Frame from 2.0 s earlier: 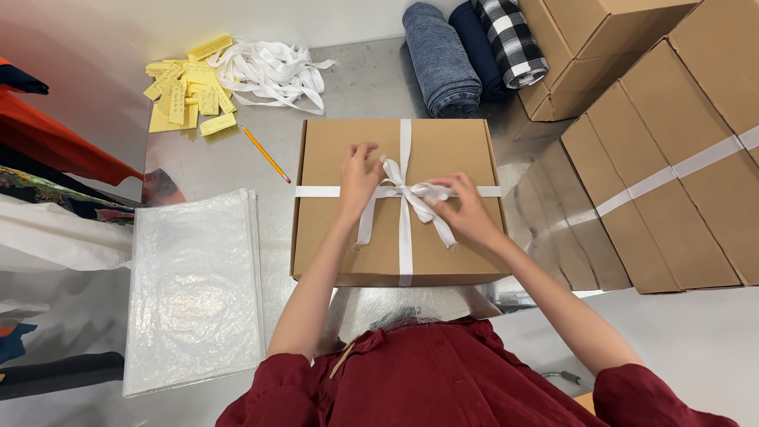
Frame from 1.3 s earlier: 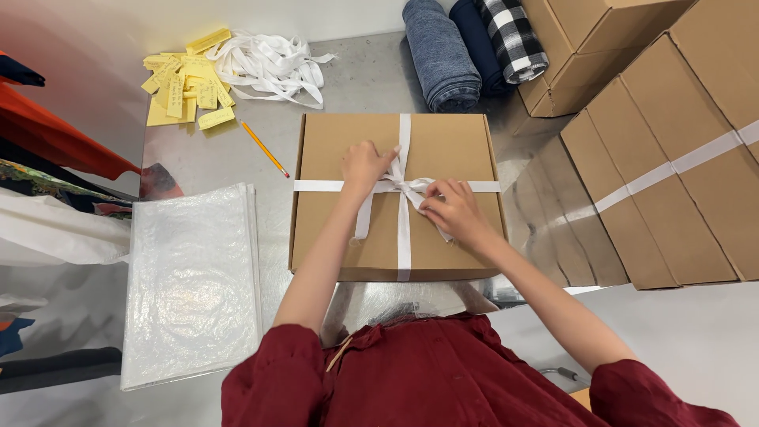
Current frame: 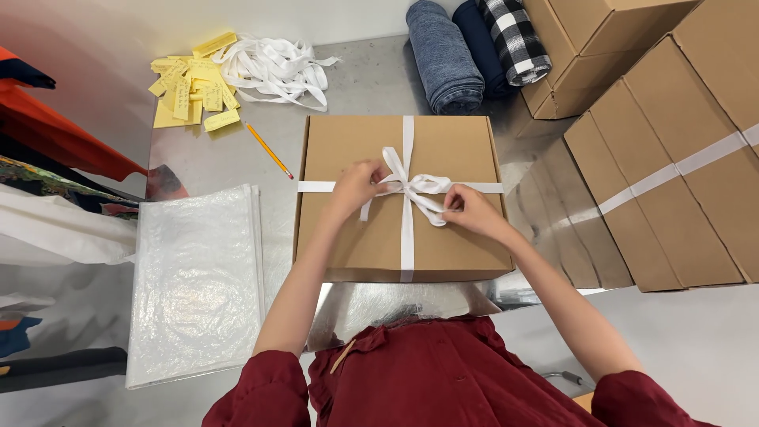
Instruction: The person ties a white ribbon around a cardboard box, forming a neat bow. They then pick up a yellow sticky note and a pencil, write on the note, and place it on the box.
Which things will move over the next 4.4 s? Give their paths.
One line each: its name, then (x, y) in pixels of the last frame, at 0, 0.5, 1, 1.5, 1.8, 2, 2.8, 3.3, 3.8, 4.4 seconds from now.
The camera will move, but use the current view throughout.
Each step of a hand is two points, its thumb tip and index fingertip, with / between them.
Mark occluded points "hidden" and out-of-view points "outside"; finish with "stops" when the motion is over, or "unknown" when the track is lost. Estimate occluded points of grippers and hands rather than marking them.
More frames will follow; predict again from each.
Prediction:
left hand: (388, 190)/(384, 182) (387, 178)/(378, 183) (391, 191)/(379, 175) (375, 196)/(370, 182) (370, 178)/(368, 177) (365, 167)/(365, 169) (360, 166)/(356, 168) (336, 165)/(336, 163) (358, 154)/(349, 140) (398, 165)/(397, 161)
right hand: (440, 220)/(446, 207) (401, 245)/(382, 238) (432, 210)/(446, 167) (444, 190)/(451, 175) (426, 224)/(429, 221) (429, 227)/(433, 226) (425, 211)/(423, 202) (410, 201)/(403, 193) (431, 192)/(436, 171) (426, 205)/(432, 203)

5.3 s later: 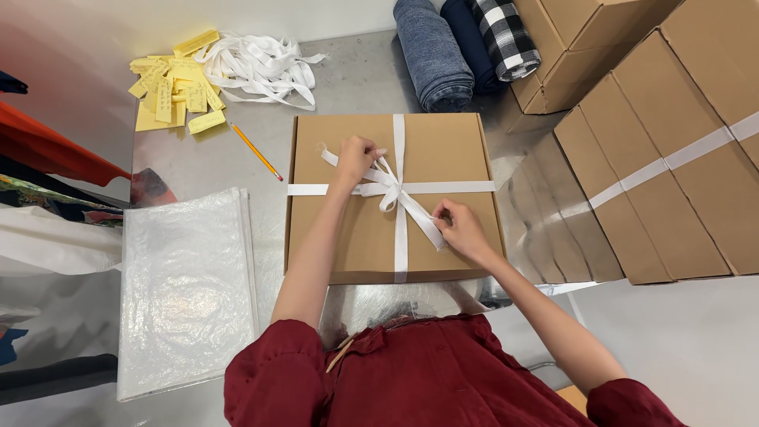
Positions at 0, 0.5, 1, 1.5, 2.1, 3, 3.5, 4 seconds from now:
left hand: (382, 152)/(381, 155) (357, 170)/(348, 175) (367, 201)/(363, 203) (368, 208)/(363, 210) (386, 189)/(386, 178) (426, 206)/(415, 181) (400, 215)/(401, 201) (263, 252)/(273, 239)
right hand: (436, 220)/(434, 218) (400, 229)/(405, 184) (427, 167)/(428, 168) (428, 167)/(429, 169) (421, 177)/(438, 159) (443, 180)/(440, 169) (460, 189)/(443, 174) (374, 176)/(366, 164)

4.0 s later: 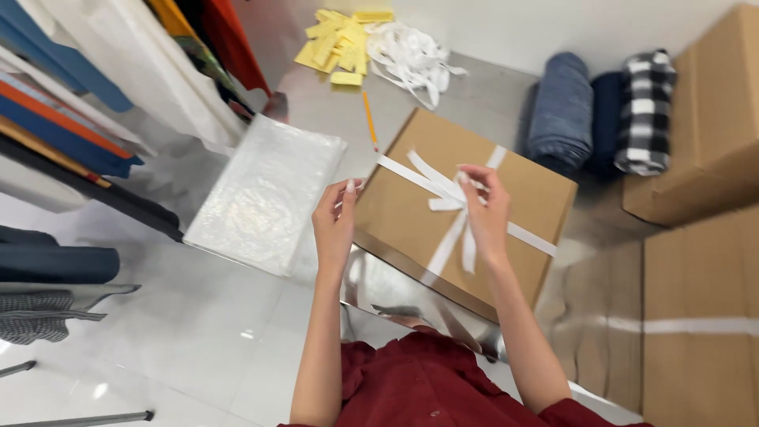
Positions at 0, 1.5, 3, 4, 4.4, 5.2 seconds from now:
yellow pencil: (370, 120) (431, 89) (411, 80) (466, 192) (548, 240) (602, 293)
yellow sticky note: hidden hidden (375, 47) (419, 150) (513, 213) (558, 278)
left hand: (351, 185)/(361, 181) (342, 63)/(343, 65) (374, 73)/(373, 72) (382, 156)/(388, 162) (471, 218)/(479, 229) (544, 280)/(550, 280)
right hand: (463, 179)/(462, 166) (413, 77)/(409, 87) (395, 61)/(396, 64) (444, 158)/(451, 158) (546, 210)/(532, 197) (595, 267)/(580, 268)

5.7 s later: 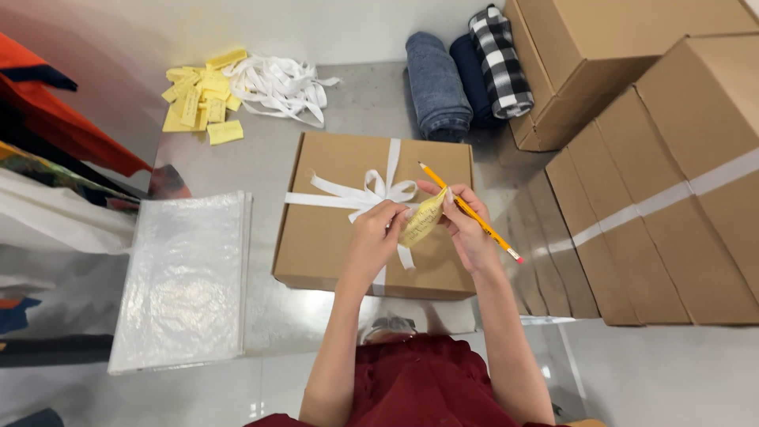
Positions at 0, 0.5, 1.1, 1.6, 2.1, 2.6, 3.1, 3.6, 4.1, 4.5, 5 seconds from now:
yellow pencil: (471, 212) (432, 191) (369, 206) (410, 185) (400, 198) (413, 215) (392, 210) (394, 221) (361, 242) (338, 221) (353, 226)
yellow sticky note: (423, 218) (385, 176) (357, 157) (343, 183) (337, 188) (354, 198) (334, 205) (338, 200) (315, 237) (312, 250) (304, 251)
left hand: (407, 212)/(410, 218) (361, 171)/(353, 176) (329, 161)/(353, 157) (318, 173)/(328, 171) (306, 175)/(291, 172) (334, 199)/(329, 184) (304, 194)/(309, 193) (313, 197)/(299, 185) (296, 233)/(285, 226) (306, 250)/(295, 241) (300, 258)/(289, 244)
right hand: (446, 192)/(441, 200) (413, 160)/(411, 163) (346, 186)/(345, 186) (377, 167)/(396, 169) (368, 175)/(391, 179) (381, 189)/(405, 196) (359, 188)/(388, 189) (362, 182)/(384, 197) (341, 228)/(358, 233) (323, 196)/(302, 203) (303, 217)/(315, 229)

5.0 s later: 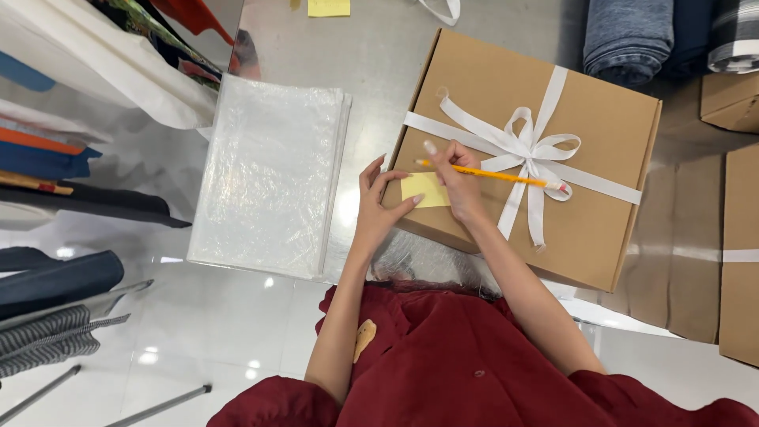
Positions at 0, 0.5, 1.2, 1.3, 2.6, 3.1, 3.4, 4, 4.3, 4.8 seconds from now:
yellow pencil: (492, 174) (491, 157) (471, 166) (469, 168) (473, 167) (474, 167) (483, 164) (477, 167) (476, 166) (483, 166)
left hand: (423, 198)/(407, 175) (427, 198)/(406, 172) (422, 198)/(392, 170) stops
right hand: (429, 145)/(439, 164) (422, 149)/(433, 167) (413, 159)/(423, 176) (413, 160)/(423, 176) (413, 164)/(425, 178) (417, 165)/(428, 179) (411, 154)/(424, 170) (417, 162)/(426, 177) (417, 163)/(427, 178) (424, 163)/(432, 176)

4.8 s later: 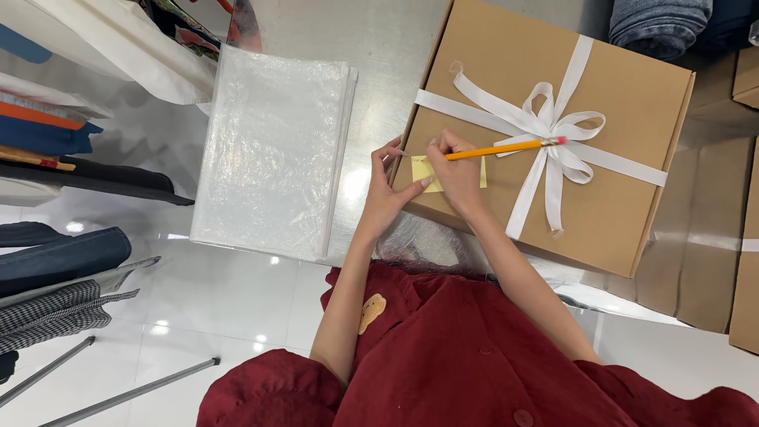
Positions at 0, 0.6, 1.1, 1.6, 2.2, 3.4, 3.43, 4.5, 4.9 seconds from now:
yellow pencil: (496, 149) (492, 146) (513, 148) (504, 165) (504, 166) (510, 172) stops
yellow sticky note: (438, 174) (437, 173) (441, 174) (438, 173) (437, 175) (443, 200) stops
left hand: (434, 183)/(401, 155) (433, 183)/(400, 154) (434, 182)/(413, 156) (438, 177)/(418, 150) (438, 177)/(417, 151) (447, 203)/(426, 177) stops
right hand: (433, 145)/(441, 159) (432, 144)/(440, 159) (433, 129)/(449, 148) (424, 137)/(437, 148) (429, 139)/(442, 149) (439, 166)/(451, 183) (439, 166)/(451, 183) (445, 165)/(457, 181) (447, 170)/(459, 185)

